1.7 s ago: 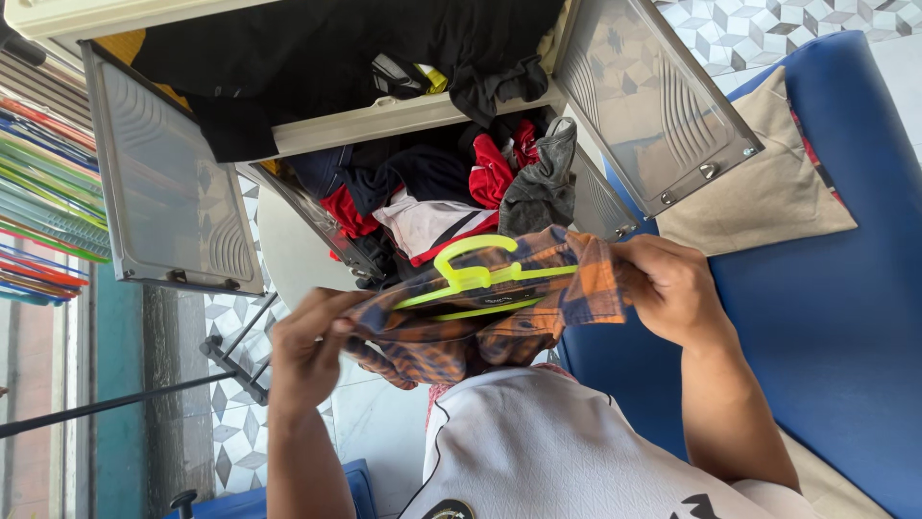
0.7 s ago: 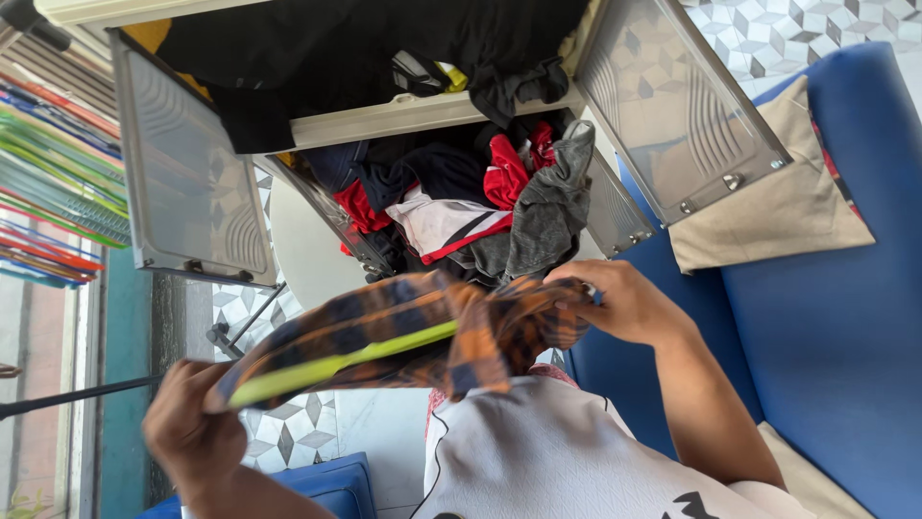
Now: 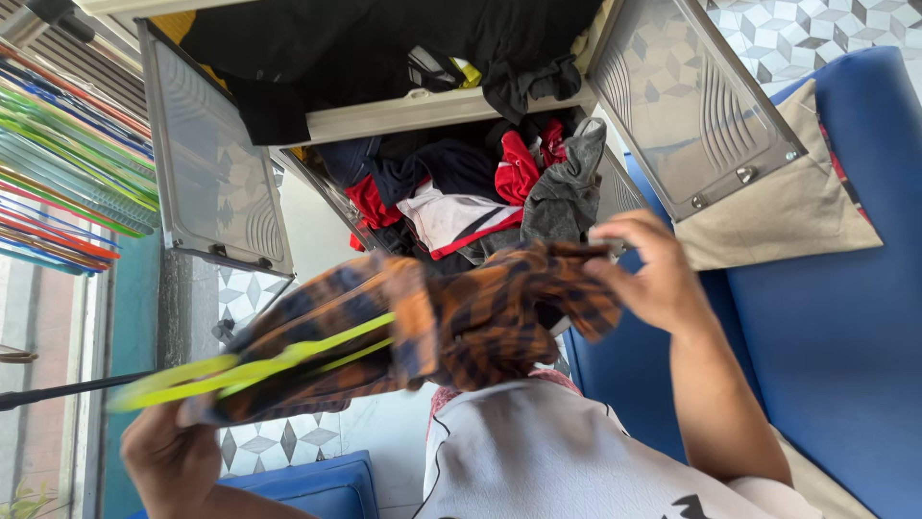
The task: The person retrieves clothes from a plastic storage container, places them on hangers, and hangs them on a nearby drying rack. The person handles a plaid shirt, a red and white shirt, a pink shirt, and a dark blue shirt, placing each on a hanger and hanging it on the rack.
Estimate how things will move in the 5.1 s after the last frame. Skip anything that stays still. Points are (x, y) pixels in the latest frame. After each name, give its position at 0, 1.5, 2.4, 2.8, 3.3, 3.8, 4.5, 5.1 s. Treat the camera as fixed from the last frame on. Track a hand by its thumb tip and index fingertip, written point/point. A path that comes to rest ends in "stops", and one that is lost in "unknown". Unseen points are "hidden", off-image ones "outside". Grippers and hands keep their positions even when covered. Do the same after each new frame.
orange and navy plaid shirt: (425, 324) (243, 373) (145, 307) (141, 307) (149, 301) (138, 286) stops
lime green hanger: (252, 371) outside outside outside outside outside stops
left hand: (212, 388)/(207, 380) (76, 486)/(50, 470) (61, 466)/(43, 452) (52, 466)/(35, 452) (42, 412)/(18, 402) (30, 356)/outside (95, 370)/(51, 363) (143, 404)/(127, 394)
right hand: (587, 266)/(596, 239) (179, 383)/(200, 370) outside/(17, 284) outside/(5, 274) (91, 322)/(81, 295) (252, 321)/(249, 318) (55, 277)/(21, 260) (28, 244)/(21, 231)

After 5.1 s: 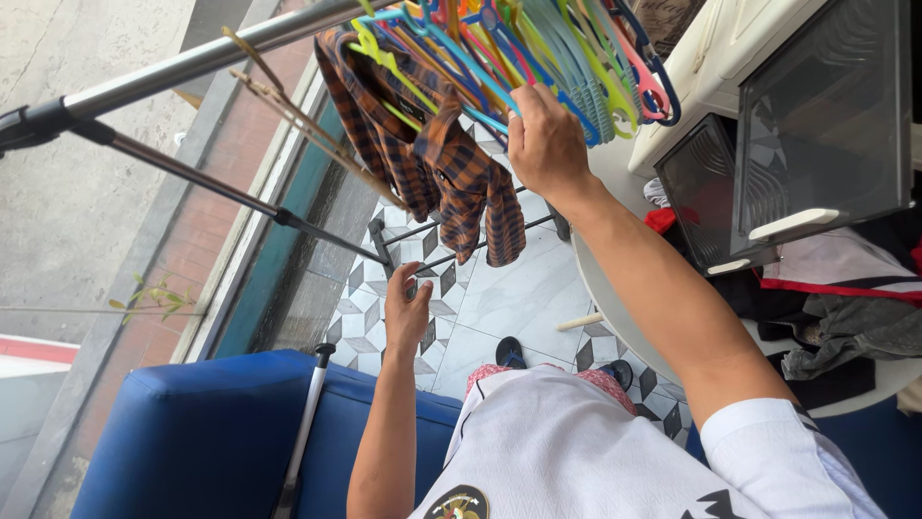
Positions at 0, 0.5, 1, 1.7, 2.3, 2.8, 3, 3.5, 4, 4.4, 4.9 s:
light blue hanger: (454, 50) (534, 150) (678, 349) (840, 395) (784, 373) (811, 369) (883, 371) outside stops
red and white shirt with black collar: (843, 264) (843, 264) (843, 264) (843, 264) (843, 264) (837, 284) (854, 282) (880, 292) (897, 251) (832, 185) (888, 330)
left hand: (429, 283)/(415, 264) (426, 283)/(417, 263) (598, 324)/(596, 274) (775, 372)/(775, 358) (734, 346)/(740, 332) (767, 351)/(772, 334) (857, 371)/(862, 354) outside outside outside outside
right hand: (513, 111)/(514, 96) (621, 230)/(619, 227) (767, 423)/(764, 417) outside outside outside outside outside outside outside outside

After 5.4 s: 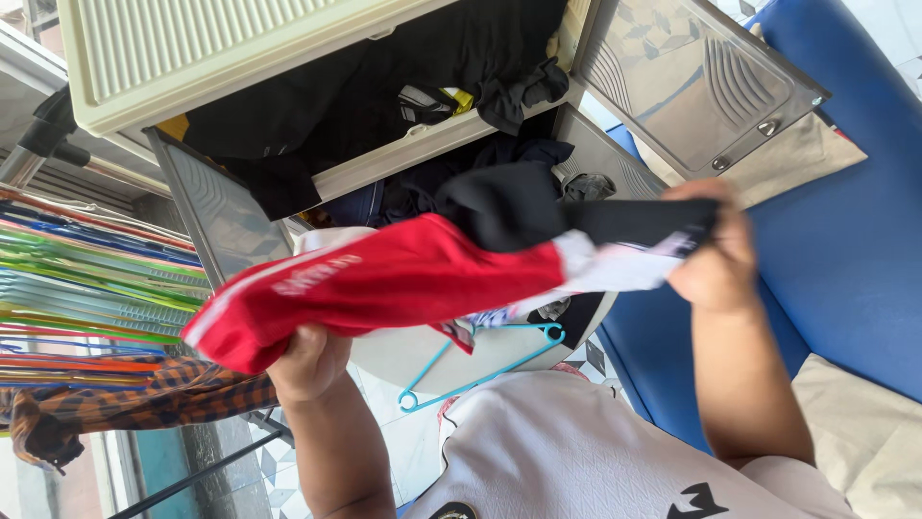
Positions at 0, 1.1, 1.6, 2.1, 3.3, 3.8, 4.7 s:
red and white shirt with black collar: (447, 274) (501, 313) (479, 263) (502, 249) (521, 245) (509, 261) (484, 293)
left hand: (310, 324)/(299, 276) (502, 314)/(529, 275) (443, 219)/(423, 179) (441, 191)/(429, 151) (378, 214)/(366, 209) (393, 216)/(392, 210) (471, 352)/(437, 316)
right hand: (683, 221)/(680, 206) (644, 292)/(612, 280) (618, 256)/(620, 237) (655, 220)/(644, 214) (755, 142)/(794, 129) (603, 176)/(632, 196) (571, 262)/(565, 280)

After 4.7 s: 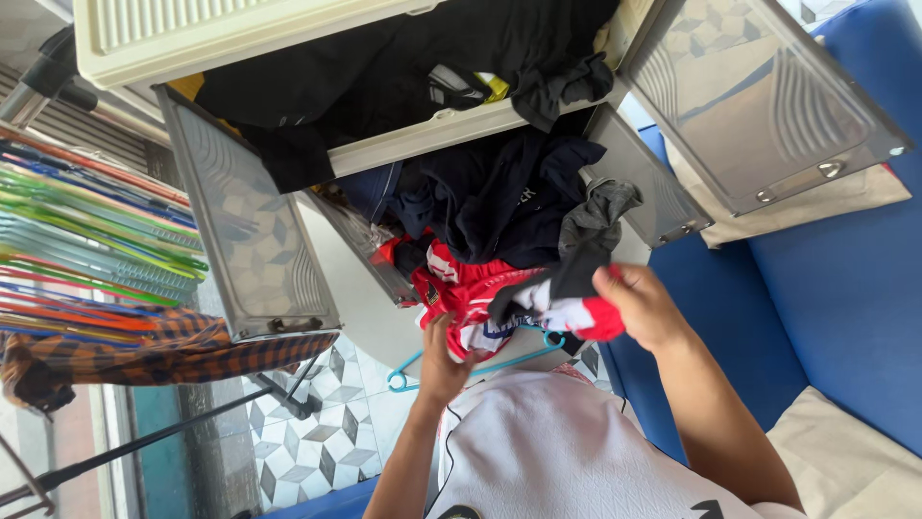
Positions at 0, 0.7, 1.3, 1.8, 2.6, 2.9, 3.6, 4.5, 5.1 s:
red and white shirt with black collar: (504, 296) (486, 330) (501, 228) (493, 230) (497, 230) (500, 231) (525, 259) (517, 271) (522, 275)
left hand: (483, 352)/(454, 311) (418, 372)/(430, 349) (405, 208)/(393, 168) (476, 314)/(463, 295) (499, 316)/(503, 310) (472, 303)/(479, 303) (475, 333)/(475, 328) (407, 463)/(422, 454) (491, 469)/(492, 461)
right hand: (601, 278)/(591, 294) (587, 329)/(576, 297) (630, 181)/(624, 148) (555, 314)/(562, 297) (529, 363)/(526, 311) (557, 307)/(552, 307) (608, 298)/(610, 284) (553, 213)/(549, 196) (501, 249)/(493, 220)

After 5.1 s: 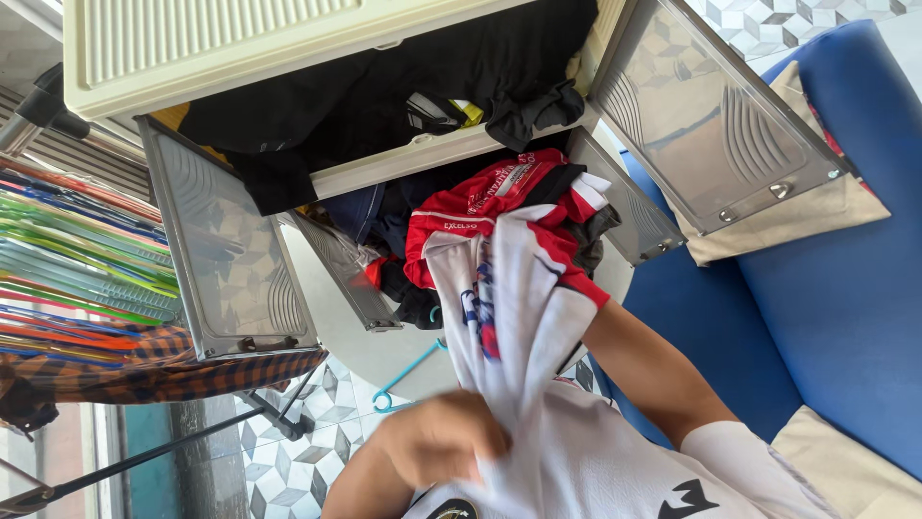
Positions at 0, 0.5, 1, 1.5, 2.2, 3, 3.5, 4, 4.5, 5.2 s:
red and white shirt with black collar: (507, 281) (488, 270) (529, 263) (514, 259) (499, 305) (519, 288) (510, 295) (510, 295) (510, 295) (502, 297)
left hand: (481, 471)/(481, 464) (374, 205)/(382, 208) (352, 213)/(358, 216) (533, 316)/(525, 261) (492, 290)/(520, 273) (534, 310)/(529, 287) (478, 299)/(482, 264) (525, 334)/(523, 296) (529, 333)/(521, 292) (502, 322)/(506, 290)
right hand: (489, 258)/(480, 230) (527, 306)/(511, 273) (705, 244)/(692, 212) (591, 261)/(574, 228) (531, 333)/(519, 276) (551, 286)/(544, 265) (556, 313)/(554, 283) (552, 319)/(560, 280) (550, 322)/(558, 275) (538, 332)/(546, 268)

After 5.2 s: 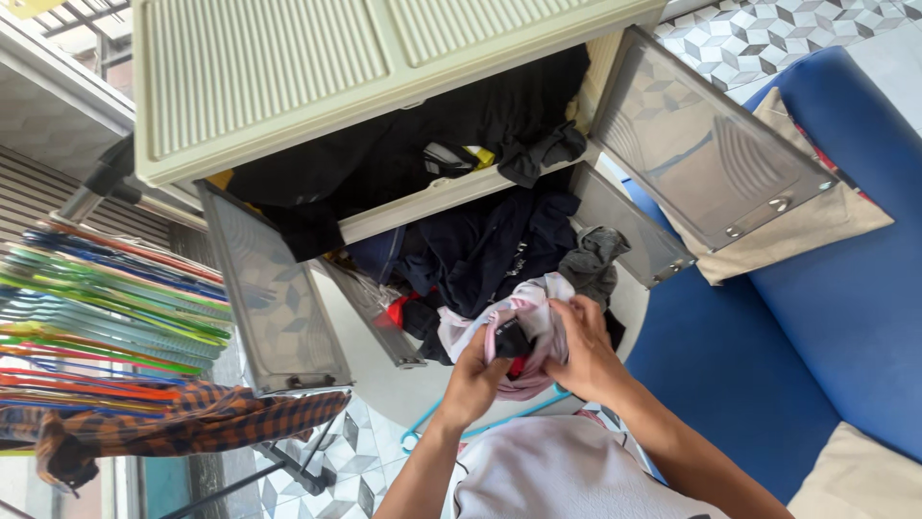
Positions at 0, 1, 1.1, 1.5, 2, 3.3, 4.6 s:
red and white shirt with black collar: (511, 332) (500, 366) (501, 370) (494, 377) (495, 371) (514, 354) (504, 356)
left hand: (513, 356)/(514, 324) (483, 378)/(483, 351) (485, 380)/(481, 358) (483, 393)/(481, 374) (453, 377)/(454, 345) (459, 377)/(465, 361) (410, 358)/(410, 357)
right hand: (549, 363)/(552, 299) (541, 367)/(538, 352) (537, 368)/(535, 355) (523, 381)/(527, 374) (541, 375)/(531, 351) (622, 345)/(566, 340) (612, 328)/(610, 329)

